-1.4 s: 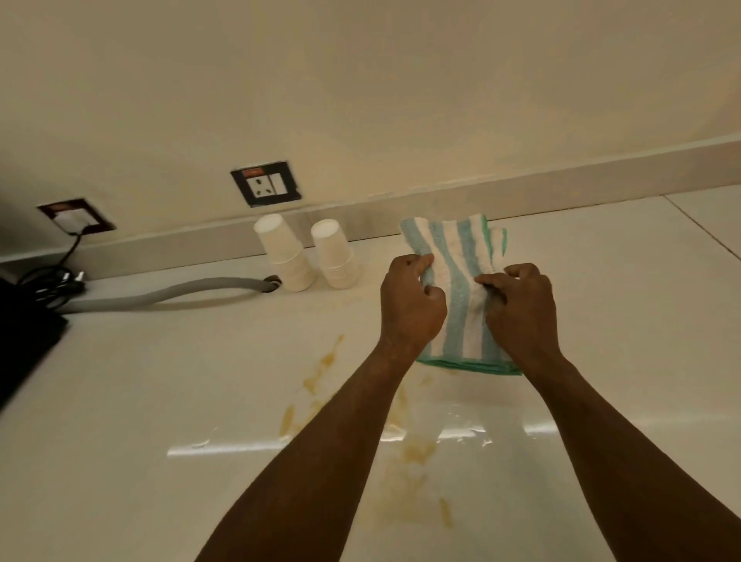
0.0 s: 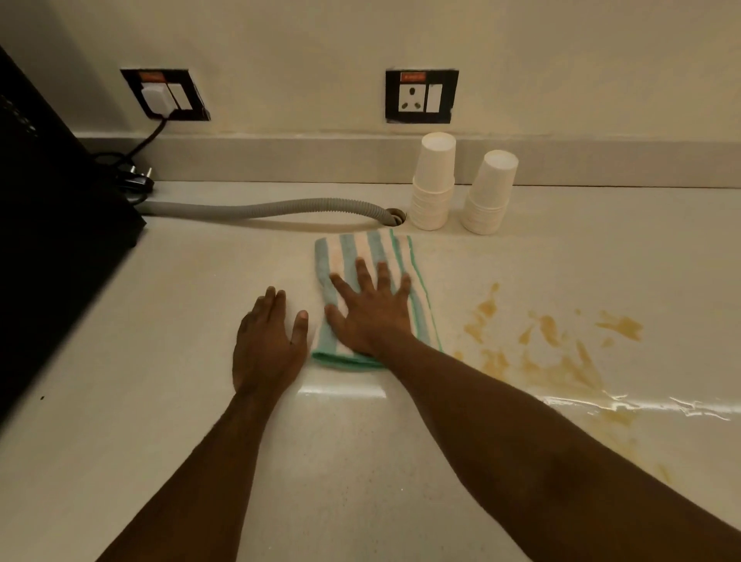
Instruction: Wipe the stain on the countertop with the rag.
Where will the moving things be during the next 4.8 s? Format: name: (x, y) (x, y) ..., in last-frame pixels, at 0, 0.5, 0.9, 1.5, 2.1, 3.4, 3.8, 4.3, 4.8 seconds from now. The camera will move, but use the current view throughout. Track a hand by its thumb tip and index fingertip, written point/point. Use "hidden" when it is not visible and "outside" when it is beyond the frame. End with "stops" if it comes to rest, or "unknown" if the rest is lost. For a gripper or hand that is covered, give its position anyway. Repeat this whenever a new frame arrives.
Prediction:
blue and white striped rag: (370, 299) (389, 317) (454, 314) (456, 335) (478, 332) (519, 356) (595, 296) (585, 334) (734, 374)
left hand: (302, 315)/(276, 291) (304, 316)/(280, 293) (306, 317)/(281, 291) (305, 317)/(285, 290) (311, 318)/(287, 290) (313, 321)/(285, 292) (361, 331)/(331, 298) (349, 332)/(325, 300) (348, 330)/(323, 299)
right hand: (329, 307)/(339, 271) (356, 317)/(363, 284) (412, 318)/(421, 286) (416, 329)/(425, 297) (438, 326)/(448, 295) (485, 351)/(492, 319) (566, 292)/(571, 267) (559, 326)/(561, 296) (702, 364)/(704, 332)

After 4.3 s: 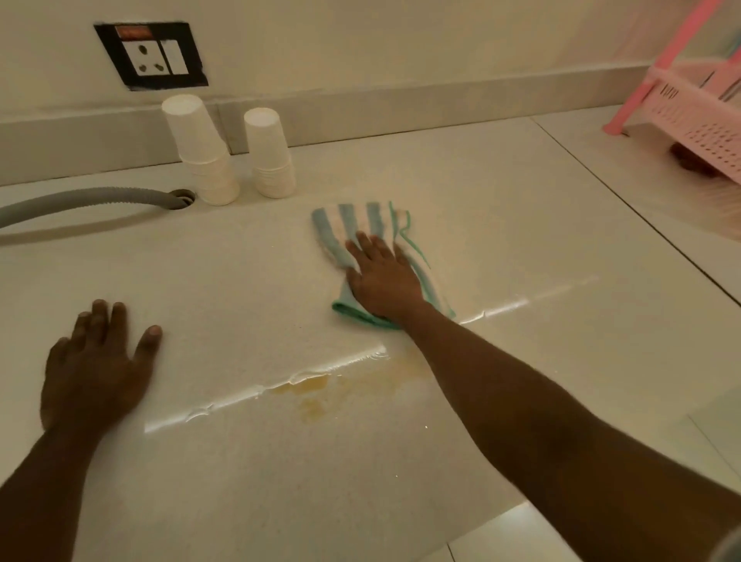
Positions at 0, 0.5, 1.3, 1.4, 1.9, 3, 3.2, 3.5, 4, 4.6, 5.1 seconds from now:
blue and white striped rag: (377, 265) (482, 264) (392, 266) (372, 252) (313, 283) (193, 377) (249, 348) (182, 375) (242, 321) (282, 341) (212, 443)
left hand: (147, 335)/(111, 309) (143, 333)/(106, 308) (109, 370)/(63, 344) (90, 379)/(46, 359) (86, 375)/(50, 354) (2, 458)/outside (19, 452)/outside outside (17, 445)/outside (44, 444)/(24, 403) outside
right hand: (353, 264)/(353, 237) (461, 263)/(460, 238) (364, 275)/(359, 248) (340, 259)/(343, 231) (279, 297)/(282, 262) (181, 422)/(147, 397) (226, 371)/(201, 346) (154, 411)/(125, 382) (208, 346)/(188, 318) (243, 364)/(232, 326) (162, 479)/(148, 425)

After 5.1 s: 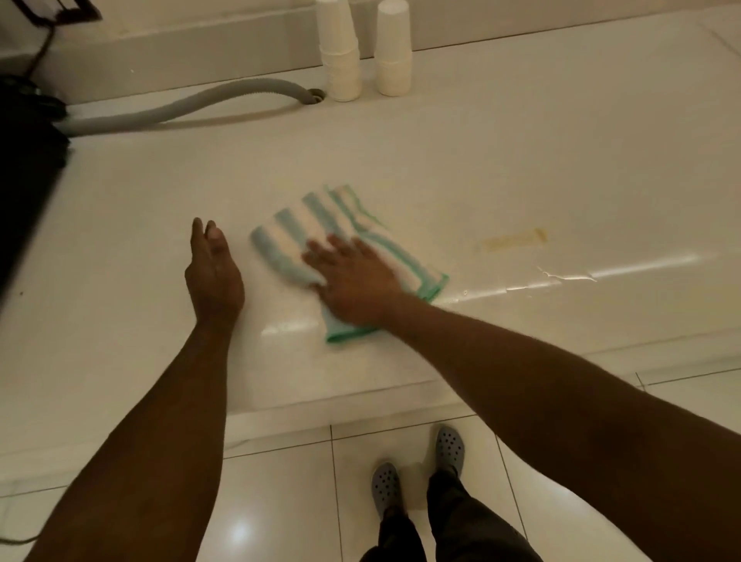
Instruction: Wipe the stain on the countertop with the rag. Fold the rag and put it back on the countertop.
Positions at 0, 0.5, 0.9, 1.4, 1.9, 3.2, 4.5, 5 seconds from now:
blue and white striped rag: (345, 265) (373, 295) (430, 264) (529, 223) (670, 218) (419, 291) (334, 354) (335, 345)
left hand: (211, 233)/(198, 220) (254, 235)/(234, 222) (337, 217)/(321, 201) (397, 202)/(374, 184) (397, 205)/(364, 187) (215, 295)/(207, 289) (251, 330)/(200, 321) (327, 343)/(290, 309)
right hand: (313, 279)/(303, 244) (353, 323)/(338, 289) (405, 289)/(396, 256) (495, 220)/(497, 192) (635, 210)/(642, 186) (381, 296)/(388, 260) (299, 373)/(293, 330) (343, 306)/(338, 270)

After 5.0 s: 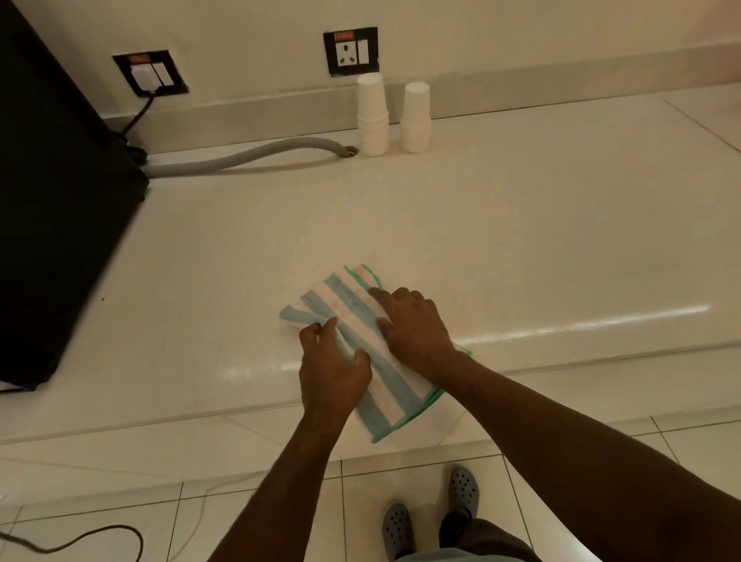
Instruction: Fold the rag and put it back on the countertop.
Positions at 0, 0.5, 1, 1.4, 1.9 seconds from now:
blue and white striped rag: (368, 348) (367, 345) (456, 245) (563, 172) (582, 133)
left hand: (364, 343)/(332, 314) (350, 334)/(329, 299) (439, 234)/(423, 197) (543, 158)/(528, 129) (566, 123)/(551, 100)
right hand: (376, 315)/(372, 286) (377, 315)/(372, 297) (484, 225)/(484, 207) (598, 153)/(593, 139) (613, 118)/(607, 115)

